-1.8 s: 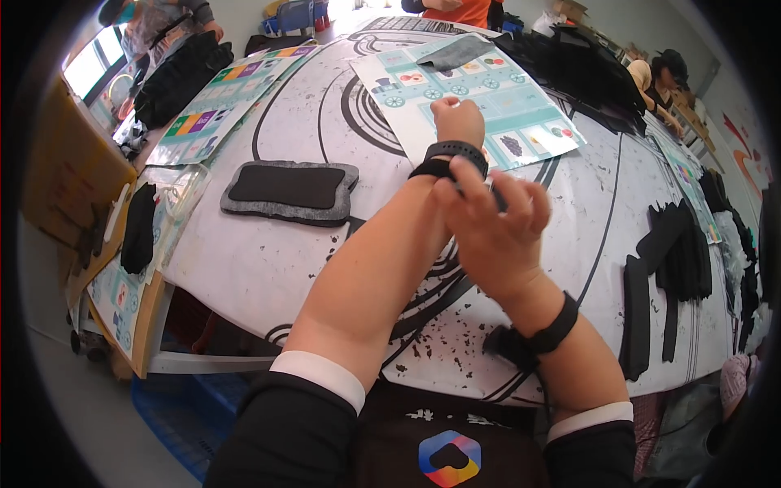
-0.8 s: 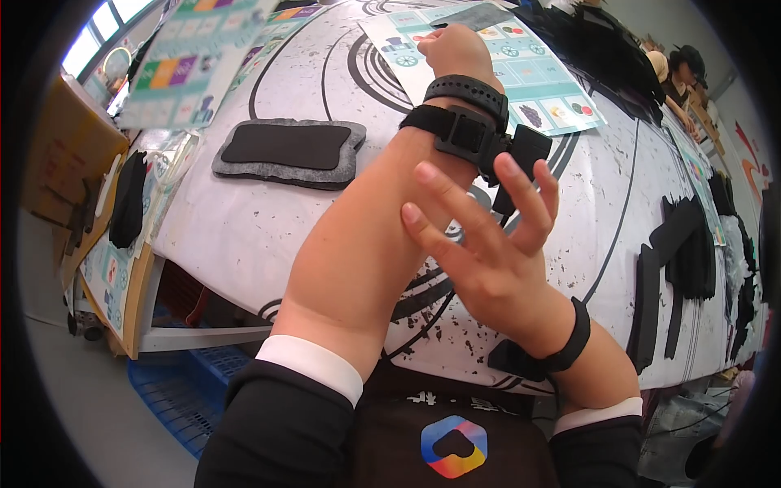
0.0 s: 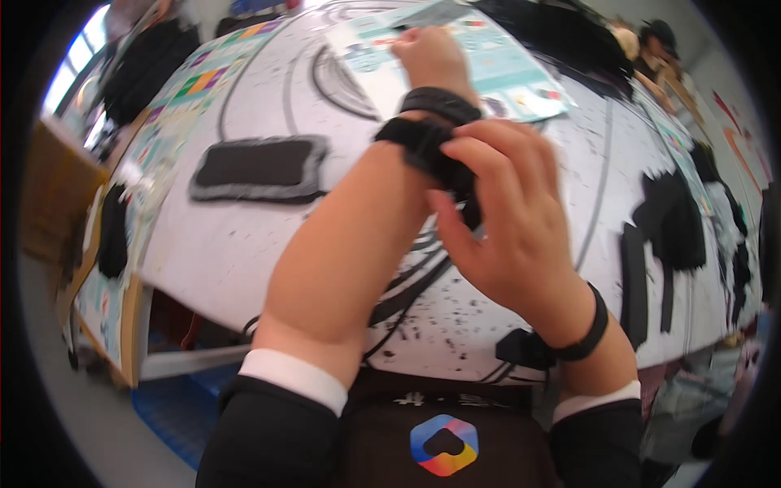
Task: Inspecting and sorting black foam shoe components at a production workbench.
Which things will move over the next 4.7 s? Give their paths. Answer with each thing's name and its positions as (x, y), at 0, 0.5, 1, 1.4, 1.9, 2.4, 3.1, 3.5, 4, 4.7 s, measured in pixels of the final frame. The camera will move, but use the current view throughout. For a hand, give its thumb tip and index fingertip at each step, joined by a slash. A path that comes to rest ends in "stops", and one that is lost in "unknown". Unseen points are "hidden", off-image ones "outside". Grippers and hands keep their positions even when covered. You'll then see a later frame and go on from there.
black wrist camera with strap: (445, 165) (417, 156) (486, 156) (483, 136) (469, 182) (453, 210) (436, 238) (450, 232) hidden hidden
left hand: (423, 37)/(418, 37) (430, 36)/(416, 30) (519, 28)/(515, 23) (511, 90)/(503, 86) (494, 122)/(486, 117) (493, 141)/(488, 134) (517, 172)/(513, 166) (534, 191)/(527, 185) (549, 204)/(549, 196) (551, 216)/(549, 210)
right hand: (454, 195)/(456, 145) (422, 192)/(457, 152) (474, 184)/(488, 123) (475, 151)/(501, 126) (490, 160)/(481, 122) (427, 164)/(431, 147) (435, 153)/(448, 156) (493, 161)/(495, 166) (624, 384)/(638, 356) (695, 421)/(702, 406)

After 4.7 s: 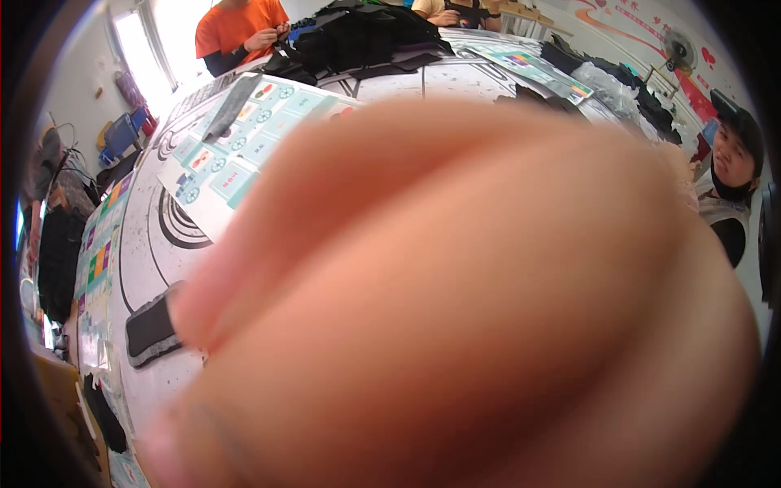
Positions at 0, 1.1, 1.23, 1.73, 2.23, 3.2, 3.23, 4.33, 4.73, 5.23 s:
black wrist camera with strap: hidden hidden hidden hidden hidden hidden hidden (316, 305) (329, 307) (336, 307)
left hand: (357, 245)/(357, 238) (345, 233)/(346, 227) (335, 238)/(334, 233) (338, 231)/(335, 229) (315, 214)/(306, 218) (312, 193)/(303, 194) (303, 197)/(294, 198) (337, 215)/(332, 213) (370, 224)/(368, 220) (397, 236)/(395, 232)
right hand: outside (185, 340)/(143, 207) (193, 310)/(176, 238) (268, 334)/(255, 310) (246, 300)/(241, 274) (272, 265)/(257, 243) (270, 268)/(254, 247) (283, 235)/(276, 227) (292, 236)/(295, 226) (324, 218)/(336, 210)

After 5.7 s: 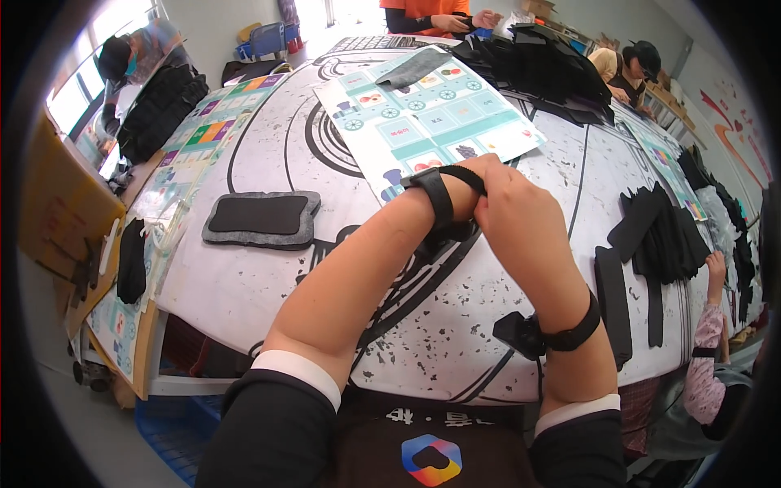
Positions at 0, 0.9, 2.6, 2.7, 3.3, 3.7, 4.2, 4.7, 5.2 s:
black wrist camera with strap: (458, 220) (492, 190) (384, 243) (380, 242) (357, 247) stops
left hand: (496, 217)/(507, 199) (481, 205)/(487, 188) (404, 125)/(385, 106) (410, 126)/(388, 107) (435, 84)/(397, 95) (422, 86)/(391, 96) (485, 101)/(454, 112) (446, 69)/(405, 94) (359, 46)/(341, 42)
right hand: (486, 199)/(495, 187) (508, 175)/(517, 167) (404, 235)/(394, 213) (399, 243)/(389, 217) (386, 265)/(384, 208) (413, 268)/(411, 246) (340, 312)/(325, 255) (347, 336)/(322, 268) (353, 354)/(321, 307)

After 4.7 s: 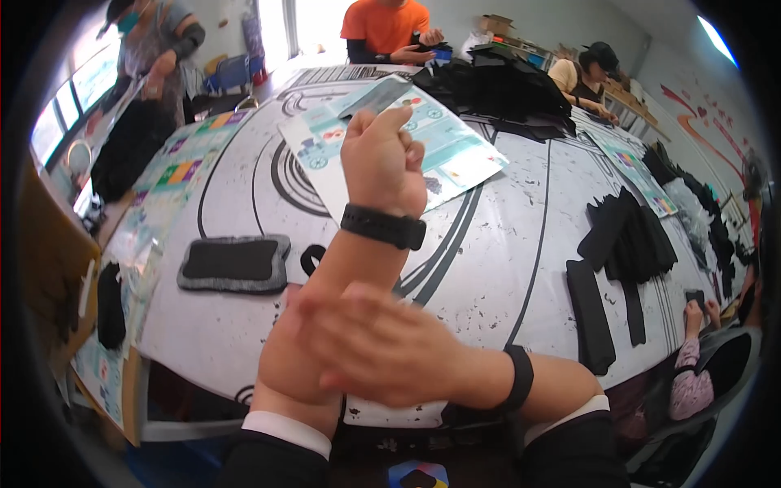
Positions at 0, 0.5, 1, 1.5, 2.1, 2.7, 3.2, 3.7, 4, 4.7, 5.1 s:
left hand: (412, 105)/(373, 133) (326, 83)/(308, 78) (385, 86)/(353, 59) (435, 153)/(412, 145) (418, 98)/(400, 73) outside (366, 163)/(346, 88) (506, 375)/(519, 349) (516, 396)/(546, 377) (525, 425)/(553, 410) (545, 430)/(573, 414)
right hand: (334, 379)/(302, 316) (340, 393)/(304, 350) (392, 305)/(403, 297) (490, 306)/(505, 283) (699, 234)/(700, 223) (693, 262)/(686, 254) (661, 289)/(674, 272) (495, 214)/(496, 214) (459, 230)/(452, 212) (659, 310)/(724, 174) (722, 274)/(741, 269)

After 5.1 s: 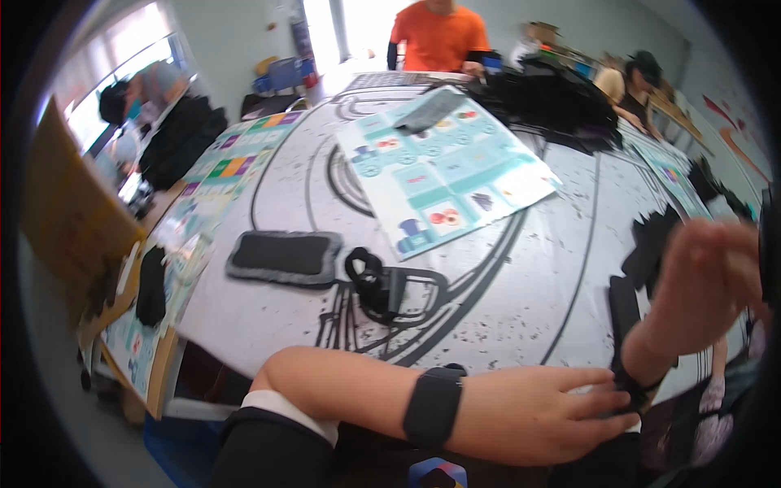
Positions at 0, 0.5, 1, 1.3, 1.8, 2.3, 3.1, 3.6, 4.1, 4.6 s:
left hand: (566, 442)/(595, 427) (559, 408)/(600, 387) (551, 393)/(592, 369) (556, 385)/(596, 357) (556, 389)/(597, 368) (555, 399)/(590, 377) (544, 425)/(562, 371) (554, 335)/(537, 325) (573, 345)/(570, 331) (568, 376)/(571, 352)

